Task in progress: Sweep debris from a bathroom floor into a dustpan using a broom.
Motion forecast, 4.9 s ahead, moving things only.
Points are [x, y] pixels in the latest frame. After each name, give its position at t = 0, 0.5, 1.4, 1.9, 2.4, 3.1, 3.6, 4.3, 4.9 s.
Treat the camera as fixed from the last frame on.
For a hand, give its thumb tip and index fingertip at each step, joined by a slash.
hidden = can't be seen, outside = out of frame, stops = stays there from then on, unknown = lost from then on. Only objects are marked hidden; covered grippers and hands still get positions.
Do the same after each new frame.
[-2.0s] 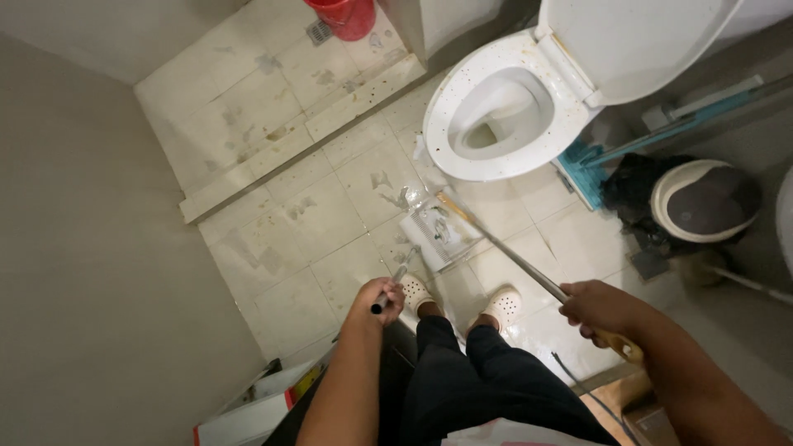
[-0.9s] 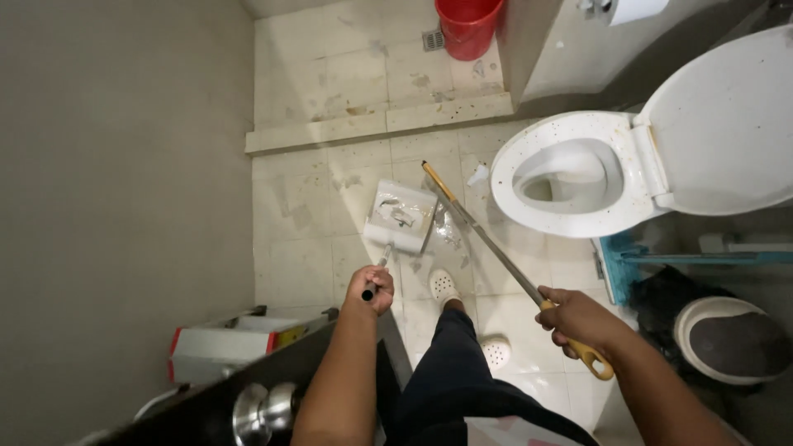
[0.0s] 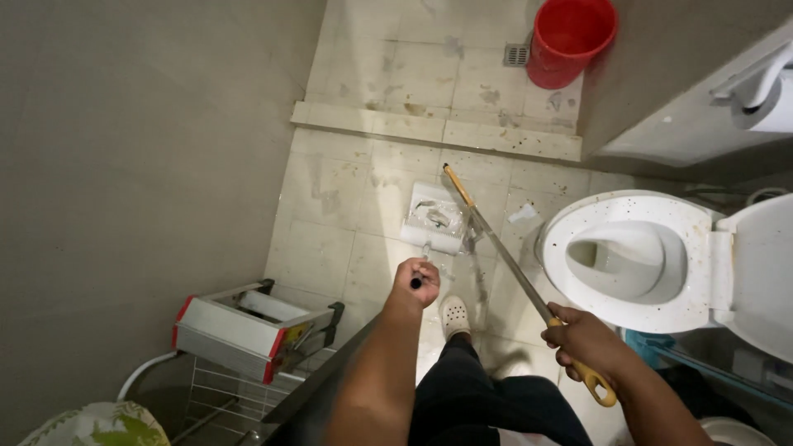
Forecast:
white long-handled dustpan: [435, 221] [422, 207] [388, 225] [355, 210] [340, 204] [350, 199] [355, 221] [347, 209] [354, 192]
broom with yellow grip: [508, 261] [503, 233] [459, 205] [409, 177] [372, 144] [354, 121] [358, 145] [342, 125] [339, 96]
left hand: [424, 258]/[416, 264] [420, 255]/[414, 263] [409, 268]/[407, 276] [381, 244]/[377, 254] [368, 233]/[366, 240] [392, 199]/[396, 207] [391, 214]/[392, 218] [382, 210]/[382, 206] [394, 199]/[391, 194]
right hand: [545, 335]/[546, 309] [554, 296]/[550, 271] [528, 231]/[513, 216] [471, 194]/[463, 180] [430, 150]/[425, 145] [398, 91]/[389, 94] [401, 112]/[393, 111] [385, 87]/[374, 96] [371, 75]/[366, 83]

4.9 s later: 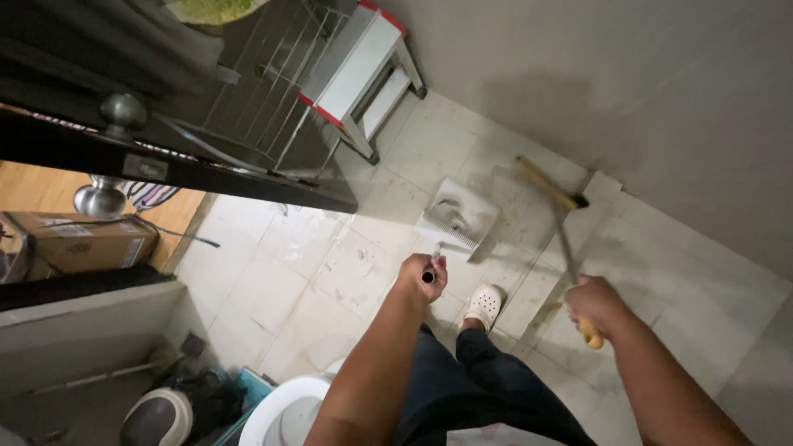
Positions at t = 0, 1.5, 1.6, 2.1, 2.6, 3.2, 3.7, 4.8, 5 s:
white long-handled dustpan: [457, 219] [448, 216] [449, 216] [440, 212] [419, 196] [416, 192] [412, 195] [415, 197] [419, 196]
broom with yellow grip: [566, 248] [530, 215] [514, 240] [515, 197] [551, 215] [500, 220] [476, 218] [497, 210] [517, 183]
left hand: [433, 257]/[439, 257] [421, 260]/[428, 261] [421, 261]/[429, 262] [419, 254]/[418, 256] [407, 243]/[406, 244] [408, 230]/[406, 231] [406, 234]/[405, 233] stops
right hand: [569, 297]/[568, 283] [542, 268]/[544, 256] [527, 282]/[530, 272] [538, 254]/[542, 243] [554, 258]/[555, 261] [530, 275]/[528, 256] [491, 259]/[490, 256] [533, 260]/[531, 235] [519, 236]/[521, 227]

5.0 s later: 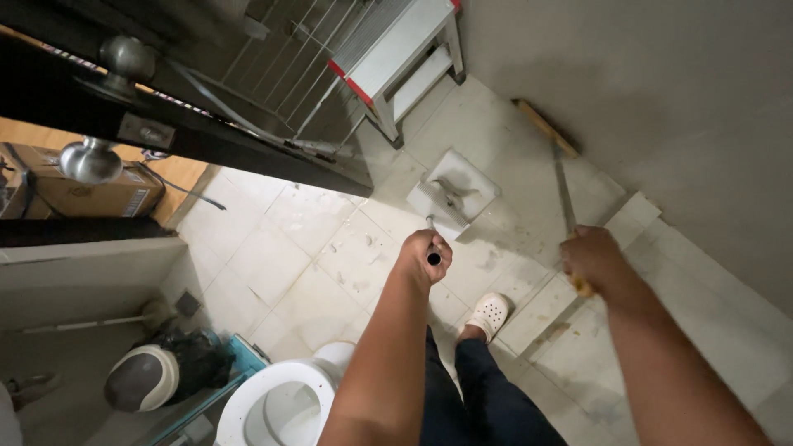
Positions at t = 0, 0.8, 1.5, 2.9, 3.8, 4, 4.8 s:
white long-handled dustpan: [452, 195] [441, 190] [449, 195] [408, 210] [400, 213] [402, 210] [413, 213]
broom with yellow grip: [565, 198] [498, 170] [514, 186] [486, 235] [450, 236] [483, 214] [493, 228]
left hand: [438, 235]/[435, 237] [438, 238]/[434, 238] [449, 243]/[446, 243] [401, 248]/[400, 248] [400, 247]/[399, 249] [403, 250]/[402, 251] [401, 260]/[399, 263]
right hand: [558, 257]/[560, 247] [503, 228]/[504, 220] [522, 248]/[522, 245] [501, 289]/[501, 275] [481, 284]/[483, 259] [524, 259]/[526, 236] [541, 281]/[539, 257]

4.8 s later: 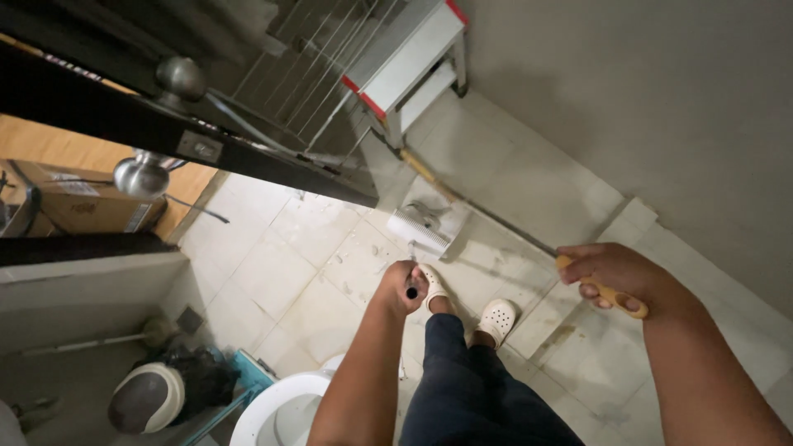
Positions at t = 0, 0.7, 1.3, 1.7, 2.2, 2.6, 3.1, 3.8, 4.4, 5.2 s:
white long-handled dustpan: [428, 219] [485, 229] [489, 230] [483, 239] [491, 237] [490, 237] [494, 237] [494, 241] [484, 261] [478, 257]
broom with yellow grip: [514, 230] [545, 264] [607, 242] [554, 281] [620, 277] [617, 271] [584, 298] [597, 306] [571, 315] [577, 280]
left hand: [416, 266]/[416, 269] [466, 280]/[463, 282] [474, 268]/[474, 269] [467, 271]/[466, 274] [466, 277]/[466, 279] [466, 281]/[465, 281] [470, 284]/[470, 285] [465, 274]/[463, 275] [453, 293]/[451, 295] [463, 298]/[459, 299]
right hand: [565, 278]/[559, 257] [553, 322]/[549, 314] [607, 299]/[610, 280] [580, 337]/[575, 308] [616, 325]/[622, 306] [635, 346]/[641, 321] [577, 362]/[590, 338] [596, 381]/[602, 359] [550, 365]/[552, 354] [564, 336]/[579, 312]

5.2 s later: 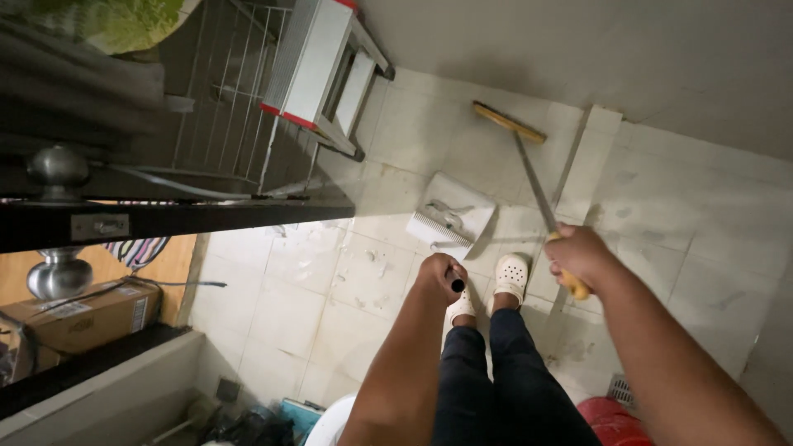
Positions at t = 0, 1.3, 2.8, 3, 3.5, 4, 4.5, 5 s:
white long-handled dustpan: [451, 217] [448, 223] [451, 226] [465, 211] [484, 179] [488, 167] [477, 171] [476, 179]
broom with yellow grip: [540, 198] [535, 244] [536, 226] [550, 206] [570, 171] [597, 143] [590, 128] [569, 174]
left hand: [453, 261]/[448, 263] [442, 264]/[446, 264] [456, 262]/[451, 266] [468, 253]/[462, 259] [490, 231]/[488, 234] [496, 226]/[495, 228] [509, 228]/[505, 230] [501, 231]/[498, 233]
right hand: [547, 256]/[556, 228] [583, 300]/[576, 271] [554, 279]/[559, 278] [575, 267]/[573, 260] [604, 223]/[601, 219] [620, 190]/[620, 190] [666, 166]/[650, 157] [625, 217]/[613, 211]

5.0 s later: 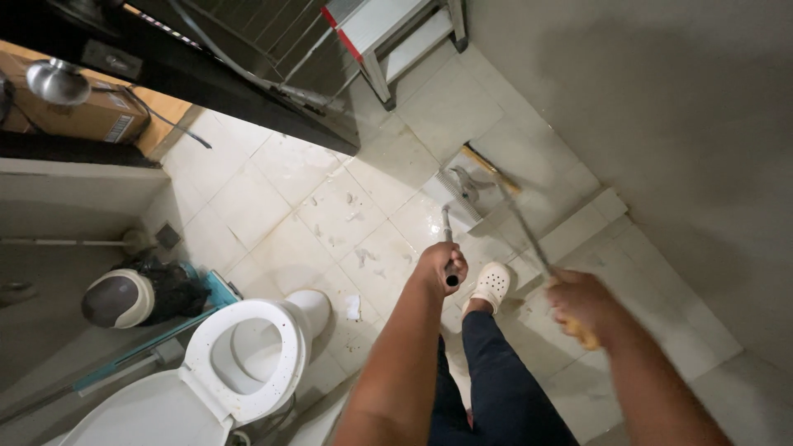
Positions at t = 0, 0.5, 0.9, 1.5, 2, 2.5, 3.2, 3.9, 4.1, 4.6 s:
white long-handled dustpan: [465, 193] [466, 190] [463, 190] [426, 226] [420, 229] [419, 226] [403, 241] [382, 249] stops
broom with yellow grip: [530, 238] [535, 230] [544, 232] [551, 226] [474, 278] [499, 250] [480, 239] [429, 293] [440, 280] [430, 290]
left hand: [457, 246]/[454, 247] [455, 253]/[454, 254] [442, 259]/[441, 262] [405, 276]/[402, 280] [417, 275]/[414, 274] [416, 276]/[413, 275] [375, 295]/[369, 300] [375, 296]/[371, 299] stops
right hand: [546, 296]/[543, 286] [541, 282]/[539, 286] [572, 289]/[564, 273] [560, 281]/[557, 269] [490, 328]/[494, 305] [500, 298]/[512, 286] [499, 300]/[501, 286] [449, 336]/[452, 326] [470, 327]/[476, 301] [446, 329]/[451, 309]

